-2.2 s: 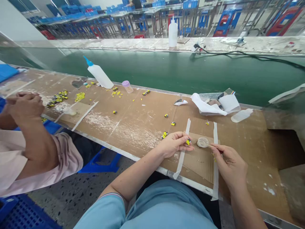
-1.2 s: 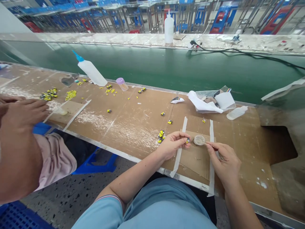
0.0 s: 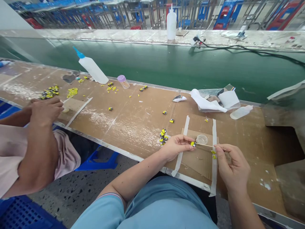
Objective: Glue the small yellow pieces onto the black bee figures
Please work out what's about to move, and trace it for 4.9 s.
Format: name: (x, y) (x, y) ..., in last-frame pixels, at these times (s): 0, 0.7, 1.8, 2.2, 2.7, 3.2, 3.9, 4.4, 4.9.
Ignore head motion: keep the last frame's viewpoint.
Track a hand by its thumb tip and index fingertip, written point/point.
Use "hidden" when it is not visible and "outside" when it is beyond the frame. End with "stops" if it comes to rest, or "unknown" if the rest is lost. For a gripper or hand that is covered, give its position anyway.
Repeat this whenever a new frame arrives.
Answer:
thin wooden glue stick: (205, 146) (204, 147) (203, 145) (204, 146) (209, 139) (211, 143) stops
right hand: (218, 149)/(215, 150) (215, 150)/(212, 150) (214, 148)/(211, 149) (215, 148)/(212, 149) (218, 143)/(215, 143) (217, 158)/(216, 158) (208, 157)/(205, 158) (214, 158)/(211, 154) (213, 157)/(212, 155)

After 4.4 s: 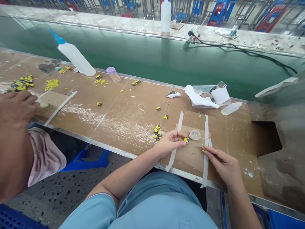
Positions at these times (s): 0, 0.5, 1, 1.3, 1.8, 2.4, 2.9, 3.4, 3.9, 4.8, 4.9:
black and yellow bee figure: (186, 140) (187, 142) (189, 144) (188, 143) (187, 143) (189, 144) (189, 148) (189, 147) (189, 147) stops
small yellow piece: (203, 146) (203, 147) (188, 147) (187, 146) (187, 146) (191, 148) (190, 148) (189, 147) (189, 147) stops
left hand: (190, 144)/(186, 138) (191, 146)/(187, 140) (191, 148)/(189, 142) (189, 146)/(188, 141) (190, 146)/(187, 140) (191, 147)/(190, 142) (193, 152)/(192, 147) (191, 149)/(191, 145) (191, 149)/(189, 146) (190, 147)/(188, 145) (190, 146)/(189, 144)
right hand: (206, 152)/(202, 149) (205, 152)/(203, 149) (190, 150)/(191, 147) (187, 149)/(188, 150) (190, 149)/(189, 149) (194, 150)/(193, 152) (193, 150)/(192, 152) (194, 151)/(191, 149) (194, 152)/(190, 148) (193, 151)/(188, 145) (193, 150)/(188, 145)

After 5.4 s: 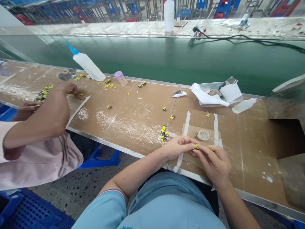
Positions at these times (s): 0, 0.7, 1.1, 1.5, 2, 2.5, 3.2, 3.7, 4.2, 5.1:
black and yellow bee figure: (196, 146) (197, 146) (197, 147) (197, 147) (192, 140) (179, 115) stops
black and yellow bee figure: hidden hidden hidden hidden hidden hidden (177, 127) (191, 138) (194, 139) (194, 141)
thin wooden glue stick: (212, 139) (212, 139) (212, 139) (212, 139) (212, 139) (212, 139) (212, 139) (209, 138) (207, 141) (205, 142)
small yellow piece: (197, 146) (198, 146) (198, 147) (198, 147) (192, 139) hidden hidden hidden hidden hidden
left hand: (199, 147)/(200, 146) (198, 147)/(202, 147) (198, 147)/(199, 146) (198, 148)/(200, 147) (194, 142)/(194, 140) (165, 119)/(170, 118) (176, 131)/(180, 128) (197, 142)/(193, 136) (196, 142)/(196, 137) (197, 143)/(197, 138)
right hand: (198, 150)/(197, 146) (199, 148)/(198, 145) (198, 149)/(197, 146) (198, 149)/(197, 147) (211, 151)/(210, 146) (222, 152)/(220, 149) (216, 143)/(217, 138) (212, 141)/(209, 139) (220, 144)/(216, 145) (215, 144)/(212, 146)

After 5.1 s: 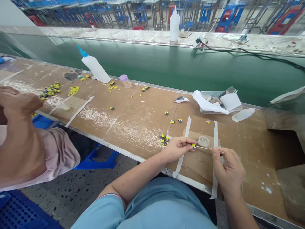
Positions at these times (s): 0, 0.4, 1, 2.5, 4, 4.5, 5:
black and yellow bee figure: (194, 146) (194, 145) (194, 144) (194, 145) (197, 149) (197, 152) (198, 154)
thin wooden glue stick: (205, 148) (211, 144) (205, 147) (212, 144) stops
left hand: (198, 149)/(197, 144) (197, 147)/(196, 143) (196, 147)/(195, 143) (197, 148)/(194, 143) (201, 154)/(197, 148) (200, 154)/(199, 150) (201, 156)/(200, 153)
right hand: (215, 150)/(212, 153) (219, 146)/(217, 148) (217, 149)/(215, 153) (218, 146)/(216, 148) (199, 156)/(197, 157) (203, 156)/(201, 157) (203, 156)/(200, 158)

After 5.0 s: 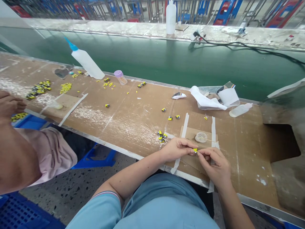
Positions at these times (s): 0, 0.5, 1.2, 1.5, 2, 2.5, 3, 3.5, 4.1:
right hand: (200, 152)/(198, 154) (200, 154)/(197, 152) (199, 155)/(194, 152) (198, 153)/(195, 148) (198, 154)/(194, 150) (197, 154)/(195, 148) (196, 154)/(194, 150) stops

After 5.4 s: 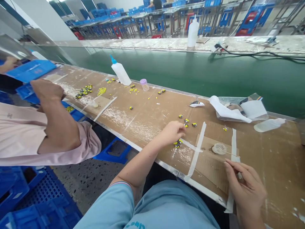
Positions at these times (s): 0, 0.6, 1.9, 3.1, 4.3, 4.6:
black and yellow bee figure: hidden (199, 144) (209, 150) stops
thin wooden glue stick: (230, 153) (229, 152) (221, 154) (228, 152) (226, 153) (228, 152)
left hand: (183, 135)/(185, 134) (202, 147)/(202, 145) (212, 154)/(212, 148) stops
right hand: (227, 164)/(225, 162) (234, 155)/(234, 152) (234, 158)/(229, 159) (239, 156)/(234, 157) (242, 159)/(237, 160) (234, 155)/(233, 152)

